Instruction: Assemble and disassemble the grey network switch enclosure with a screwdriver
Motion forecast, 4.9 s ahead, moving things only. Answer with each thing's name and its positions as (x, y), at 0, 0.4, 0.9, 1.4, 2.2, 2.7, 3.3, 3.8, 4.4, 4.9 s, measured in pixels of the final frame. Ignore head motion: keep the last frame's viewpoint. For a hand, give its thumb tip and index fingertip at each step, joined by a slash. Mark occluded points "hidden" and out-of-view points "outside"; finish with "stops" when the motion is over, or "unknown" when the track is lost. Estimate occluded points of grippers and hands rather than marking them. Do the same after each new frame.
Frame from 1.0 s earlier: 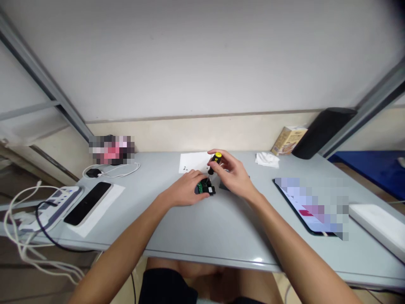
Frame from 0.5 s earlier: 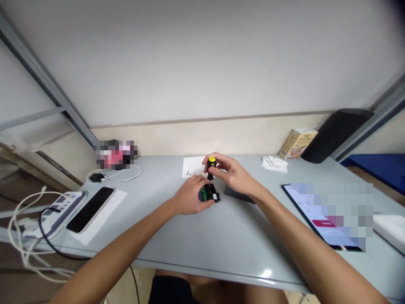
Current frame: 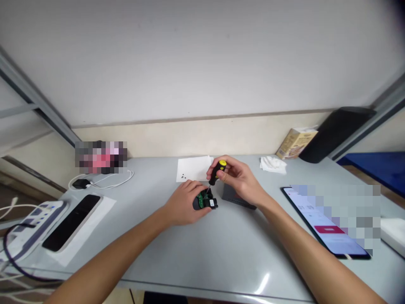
left hand: (210, 209)/(211, 190) (211, 208)/(211, 189) (210, 209)/(211, 188) (203, 193)/(203, 194) (202, 193)/(204, 192) (206, 206)/(211, 190) (207, 206)/(211, 190) (208, 206)/(208, 196) (208, 206)/(207, 199) (208, 206)/(206, 199)
right hand: (215, 170)/(214, 168) (220, 166)/(219, 163) (223, 163)/(222, 160) (227, 160)/(226, 158) (225, 162)/(225, 158) (217, 168)/(219, 165) (215, 173)/(214, 169) (210, 174)/(217, 172) (218, 164)/(222, 168) (220, 161)/(226, 168)

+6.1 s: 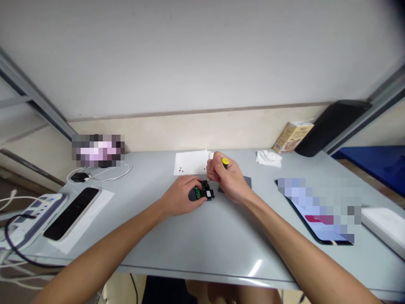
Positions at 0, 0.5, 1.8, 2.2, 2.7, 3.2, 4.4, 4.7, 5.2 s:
right hand: (214, 157)/(217, 172) (215, 153)/(202, 163) (215, 157)/(221, 162) (217, 153)/(212, 164) (220, 149)/(212, 154) (227, 144)/(217, 156) (217, 151)/(216, 153) (209, 158)/(214, 164) (235, 139)/(227, 158)

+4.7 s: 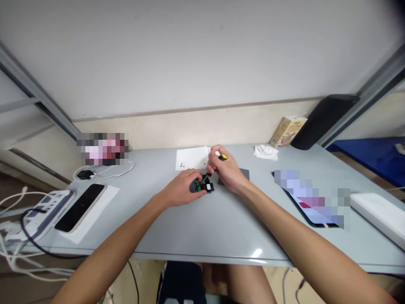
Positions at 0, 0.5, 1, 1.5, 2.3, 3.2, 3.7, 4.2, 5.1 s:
right hand: (208, 150)/(213, 157) (231, 131)/(224, 149) (223, 137)/(224, 153) (222, 138)/(218, 152) (212, 153)/(213, 156) (220, 140)/(209, 147) stops

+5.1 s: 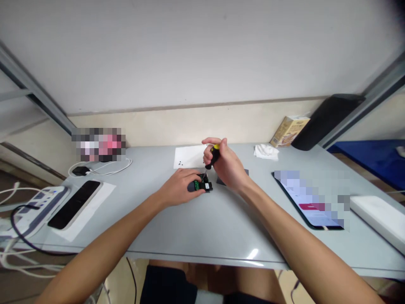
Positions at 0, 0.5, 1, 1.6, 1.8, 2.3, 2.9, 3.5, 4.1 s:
right hand: (220, 139)/(207, 147) (219, 138)/(206, 145) (216, 141)/(208, 147) (214, 145)/(219, 153) (222, 137)/(208, 146) (216, 140)/(202, 149) (215, 142)/(209, 145) (212, 146)/(203, 149) (208, 153)/(212, 152)

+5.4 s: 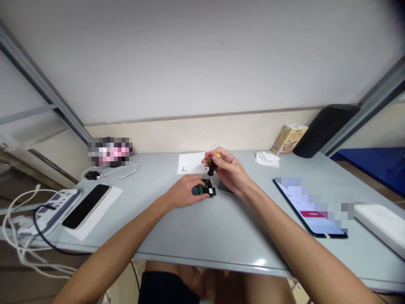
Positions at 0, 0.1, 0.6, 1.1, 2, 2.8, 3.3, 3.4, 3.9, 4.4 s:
black and yellow screwdriver: (213, 166) (215, 165) (218, 163) (218, 161) (219, 156) (214, 156) stops
left hand: (209, 196)/(206, 191) (209, 196)/(206, 191) (209, 196)/(207, 190) (209, 196)/(206, 190) (189, 170)/(193, 171) (191, 173)/(195, 175) (190, 172)/(195, 175) (190, 172)/(195, 175) (189, 168)/(194, 170) (193, 170)/(196, 170)
right hand: (212, 154)/(211, 157) (213, 153)/(217, 157) (216, 148)/(217, 155) (215, 150)/(218, 155) (221, 149)/(222, 150) (221, 147)/(219, 151) (221, 146)/(220, 150) (220, 146)/(219, 151) (222, 144)/(219, 152) (219, 146)/(220, 150)

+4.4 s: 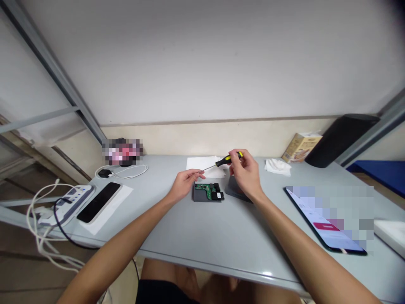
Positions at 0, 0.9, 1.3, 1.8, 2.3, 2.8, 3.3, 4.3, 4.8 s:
black and yellow screwdriver: (223, 161) (223, 160) (223, 160) (222, 163) (219, 167) (216, 169) (216, 169) (211, 169) (207, 166)
left hand: (202, 173)/(205, 173) (201, 173)/(205, 169) (203, 173)/(205, 170) (193, 169)/(197, 172) (196, 176)/(198, 184) (198, 178)/(200, 186) stops
right hand: (231, 151)/(230, 154) (231, 150)/(229, 153) (231, 150)/(226, 153) (228, 153)/(224, 157) (221, 159)/(219, 163) (217, 161)/(217, 164) (218, 161)/(217, 164) (210, 162)/(207, 164) (198, 158)/(207, 160)

